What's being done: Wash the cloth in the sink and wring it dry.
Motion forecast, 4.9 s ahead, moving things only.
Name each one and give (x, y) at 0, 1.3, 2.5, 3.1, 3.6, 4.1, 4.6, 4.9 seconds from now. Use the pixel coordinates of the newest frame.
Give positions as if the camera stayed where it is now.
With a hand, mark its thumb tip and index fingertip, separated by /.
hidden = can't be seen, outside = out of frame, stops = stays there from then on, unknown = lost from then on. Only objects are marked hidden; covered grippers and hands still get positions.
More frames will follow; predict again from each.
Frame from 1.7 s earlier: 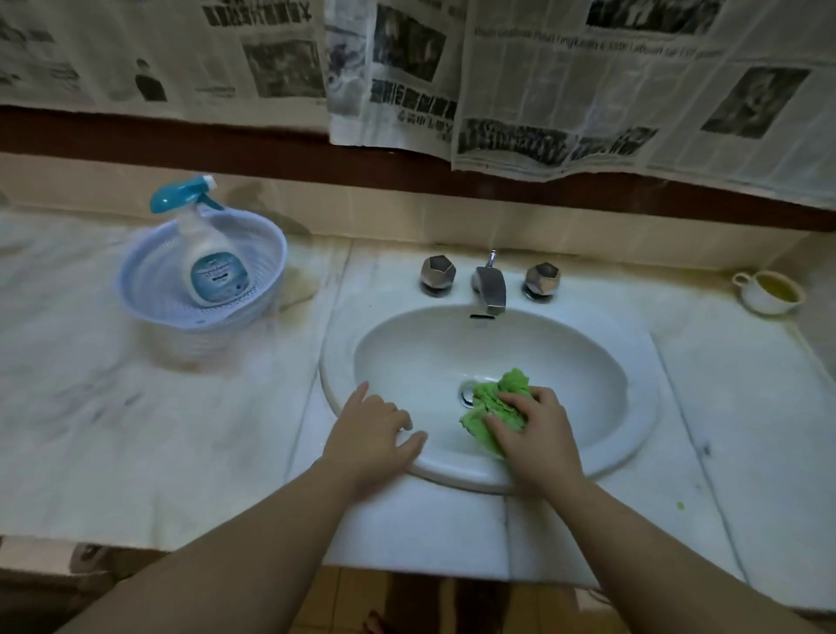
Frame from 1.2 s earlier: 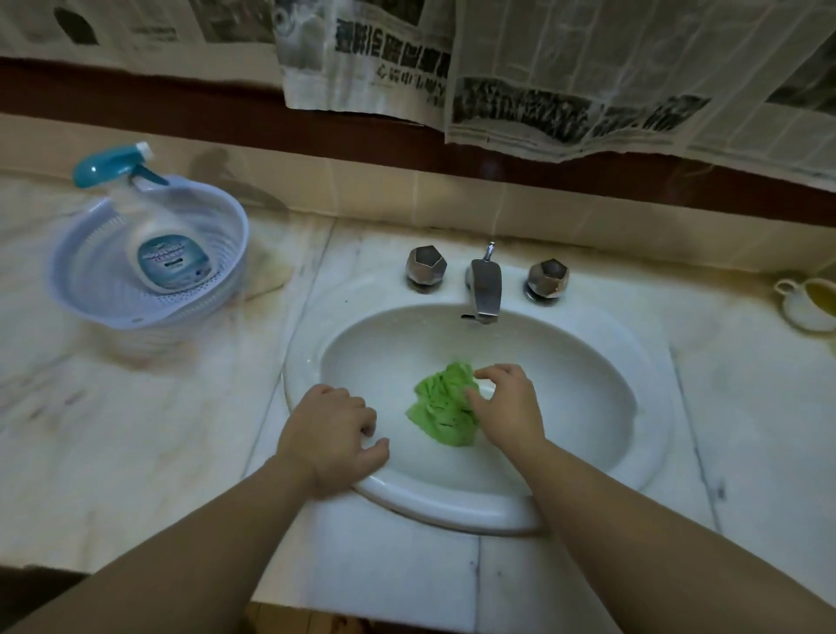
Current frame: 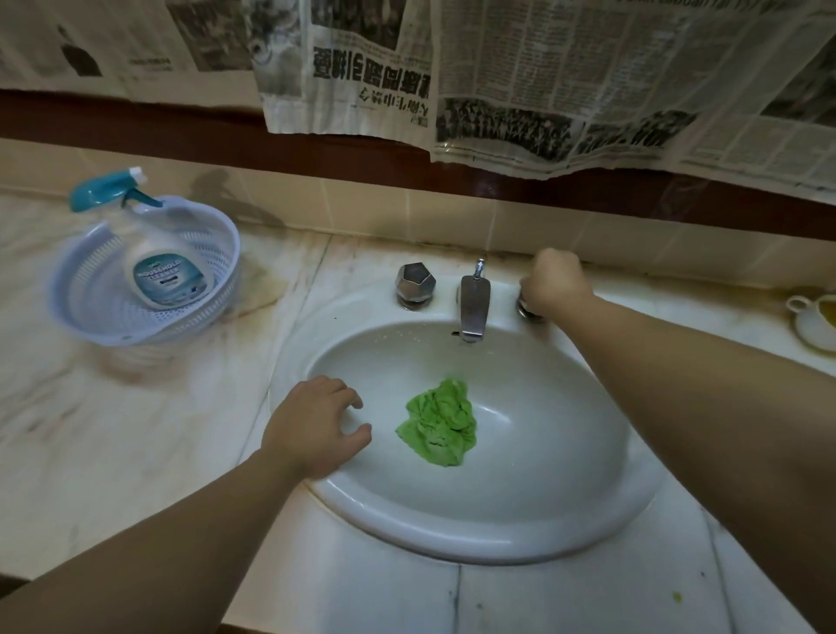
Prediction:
green cloth: (439, 422) (439, 422) (448, 424) (450, 390) (462, 389) (457, 388) (470, 388) (454, 390)
left hand: (369, 426)/(357, 411) (348, 376)/(348, 319) (441, 444)/(446, 390) (450, 372)/(445, 361) (461, 355)/(469, 363) (452, 345)/(460, 365) (475, 364)/(473, 350) (450, 338)/(454, 363)
right hand: (531, 280)/(540, 284) (517, 302)/(534, 291) (450, 416)/(464, 402) (447, 370)/(477, 348) (493, 359)/(473, 369) (473, 353)/(464, 373) (495, 352)/(489, 357) (455, 352)/(461, 356)

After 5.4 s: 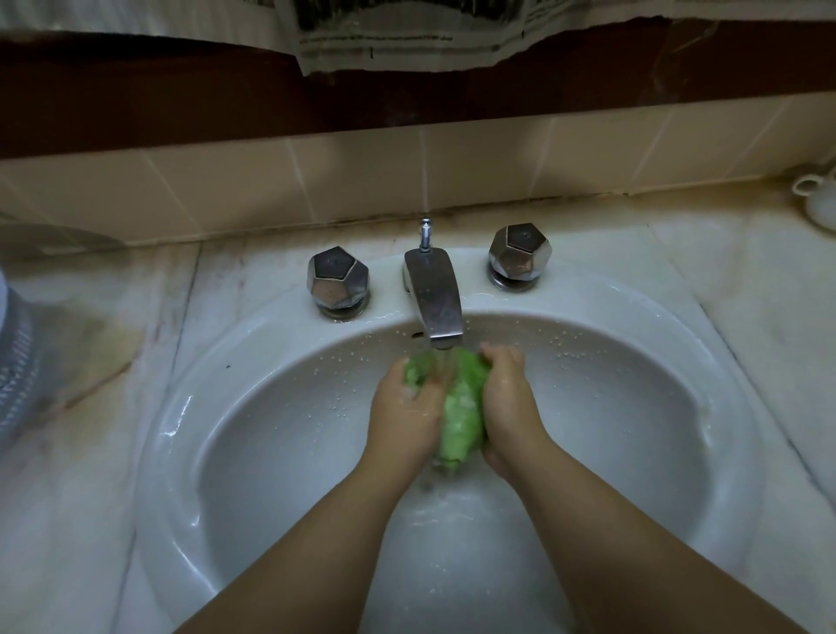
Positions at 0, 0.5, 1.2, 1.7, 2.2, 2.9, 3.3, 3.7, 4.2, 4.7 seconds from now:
green cloth: (456, 408) (439, 403) (436, 401) (446, 380) (435, 405) (440, 374) (444, 396) (465, 394) (451, 419) (458, 404)
left hand: (446, 363)/(443, 365) (418, 350)/(427, 353) (404, 344)/(423, 367) (484, 402)/(447, 353) (402, 336)/(415, 360) (429, 364)/(436, 366) (425, 358)/(436, 360) (453, 366)/(467, 366) (440, 363)/(450, 382) (434, 375)/(443, 351)
right hand: (470, 344)/(468, 348) (437, 358)/(440, 361) (418, 376)/(431, 349) (485, 333)/(461, 351) (436, 354)/(432, 365) (421, 372)/(435, 352) (465, 338)/(453, 390) (465, 348)/(457, 325) (455, 358)/(452, 386) (474, 351)/(460, 358)

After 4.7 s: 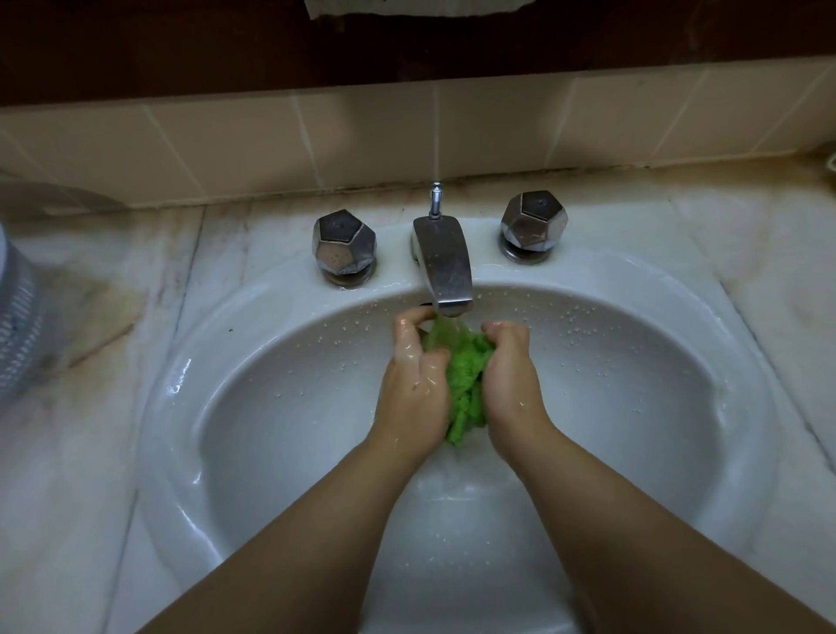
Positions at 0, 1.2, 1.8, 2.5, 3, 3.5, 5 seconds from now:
green cloth: (464, 376) (457, 353) (447, 418) (448, 401) (438, 376) (451, 384) (451, 382)
left hand: (440, 345)/(450, 322) (432, 335)/(437, 331) (465, 386)/(463, 389) (449, 328)/(458, 333) (407, 310)/(427, 328) (439, 346)/(440, 350) (429, 348)/(428, 370)
right hand: (482, 323)/(467, 332) (478, 320)/(474, 337) (474, 307)/(450, 347) (474, 300)/(466, 358) (454, 327)/(444, 339) (467, 304)/(475, 346) (468, 338)/(455, 357)

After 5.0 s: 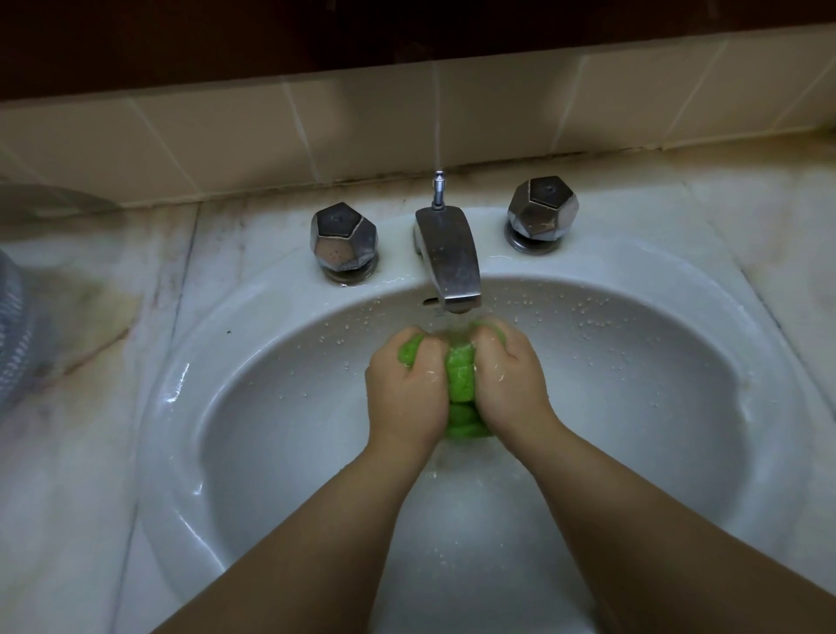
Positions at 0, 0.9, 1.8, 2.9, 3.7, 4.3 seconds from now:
green cloth: (460, 380) (466, 379) (475, 352) (464, 371) (440, 381) (464, 356)
left hand: (435, 346)/(435, 369) (449, 338)/(460, 344) (452, 335)/(433, 294) (447, 347)/(452, 358) (391, 320)/(416, 348) (478, 337)/(442, 302)
right hand: (476, 334)/(463, 355) (477, 339)/(472, 359) (488, 345)/(492, 313) (473, 343)/(483, 367) (431, 315)/(433, 340) (499, 275)/(468, 315)

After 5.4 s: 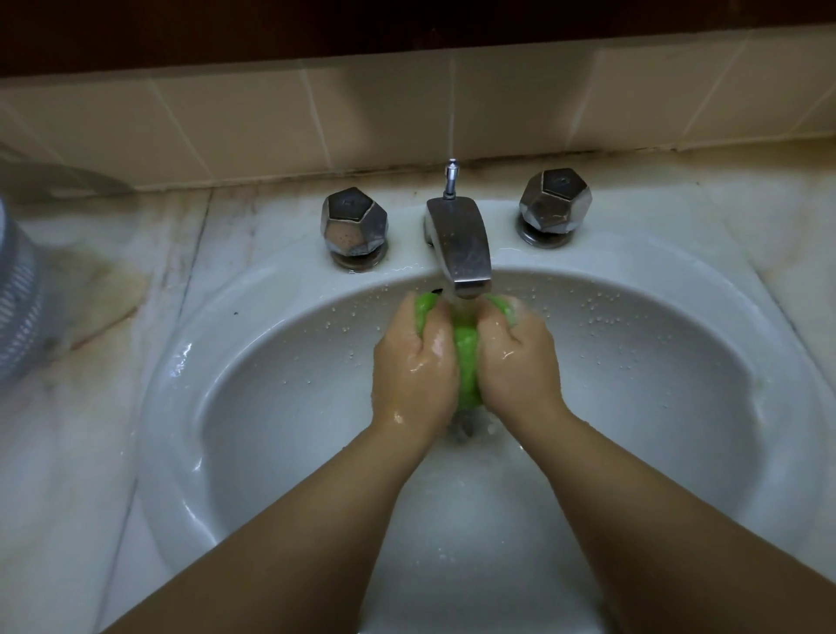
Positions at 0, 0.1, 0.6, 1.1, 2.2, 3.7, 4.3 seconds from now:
green cloth: (466, 352) (471, 351) (471, 347) (469, 359) (454, 365) (453, 352) (429, 362)
left hand: (440, 299)/(455, 303) (458, 302)/(461, 311) (455, 302)/(471, 315) (451, 326)/(468, 328) (432, 320)/(443, 329) (455, 401)/(442, 366) (455, 368)/(461, 337)
right hand: (482, 293)/(466, 321) (482, 292)/(468, 334) (474, 299)/(472, 338) (481, 323)/(477, 345) (486, 275)/(487, 326) (456, 376)/(486, 374) (457, 368)/(446, 304)

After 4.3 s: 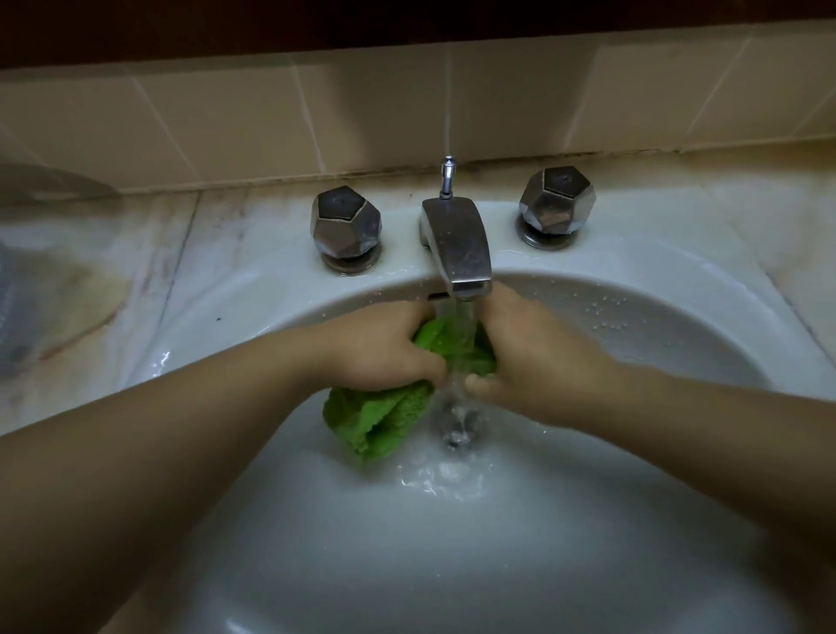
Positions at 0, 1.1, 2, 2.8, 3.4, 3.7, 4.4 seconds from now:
green cloth: (425, 370) (473, 353) (492, 364) (470, 381) (508, 387) (503, 396) (447, 358)
left hand: (452, 376)/(459, 343) (467, 369)/(459, 323) (485, 362)/(462, 354) (495, 327)/(510, 402) (498, 362)/(487, 366) (503, 413)/(478, 370) (463, 392)/(453, 351)
right hand: (455, 376)/(443, 309) (504, 407)/(511, 388) (492, 395)/(506, 394) (499, 372)/(491, 331) (483, 315)/(528, 390) (468, 330)/(503, 401) (442, 388)/(467, 368)

